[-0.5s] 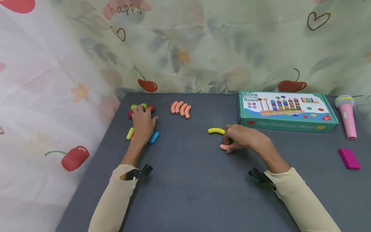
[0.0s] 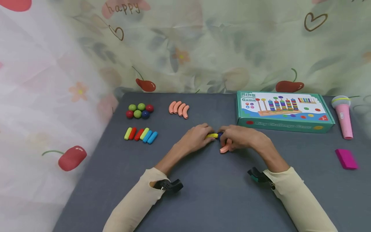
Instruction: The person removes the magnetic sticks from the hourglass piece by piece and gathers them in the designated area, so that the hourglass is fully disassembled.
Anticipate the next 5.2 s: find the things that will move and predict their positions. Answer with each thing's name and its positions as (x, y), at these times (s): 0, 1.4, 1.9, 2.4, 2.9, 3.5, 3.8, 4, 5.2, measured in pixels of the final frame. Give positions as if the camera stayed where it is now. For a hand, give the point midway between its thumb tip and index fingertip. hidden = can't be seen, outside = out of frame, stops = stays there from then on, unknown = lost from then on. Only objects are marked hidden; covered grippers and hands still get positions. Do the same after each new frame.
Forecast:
yellow curved magnetic stick: (213, 135) (212, 137) (202, 131) (193, 111) (193, 110) (190, 113) stops
dark blue magnetic ball: (221, 135) (221, 135) (221, 137) (220, 136) (221, 136) (222, 138) (220, 140) (212, 135) hidden
pink curved magnetic stick: (225, 148) (228, 150) stops
left hand: (214, 135) (213, 137) (204, 131) (191, 112) (193, 113) (223, 136) (222, 139) (216, 134) unknown
right hand: (223, 149) (217, 136) (218, 138) (218, 138) (218, 138) (226, 142) (225, 146) stops

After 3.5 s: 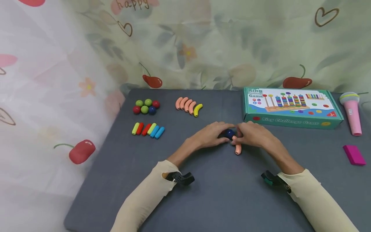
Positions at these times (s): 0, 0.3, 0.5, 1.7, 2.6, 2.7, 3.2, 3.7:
dark blue magnetic ball: (230, 134) (227, 135) (220, 131) hidden (160, 107) stops
red magnetic ball: (137, 110) (137, 110) (137, 110) hidden (123, 111) stops
left hand: (230, 132) (229, 135) (222, 130) unknown

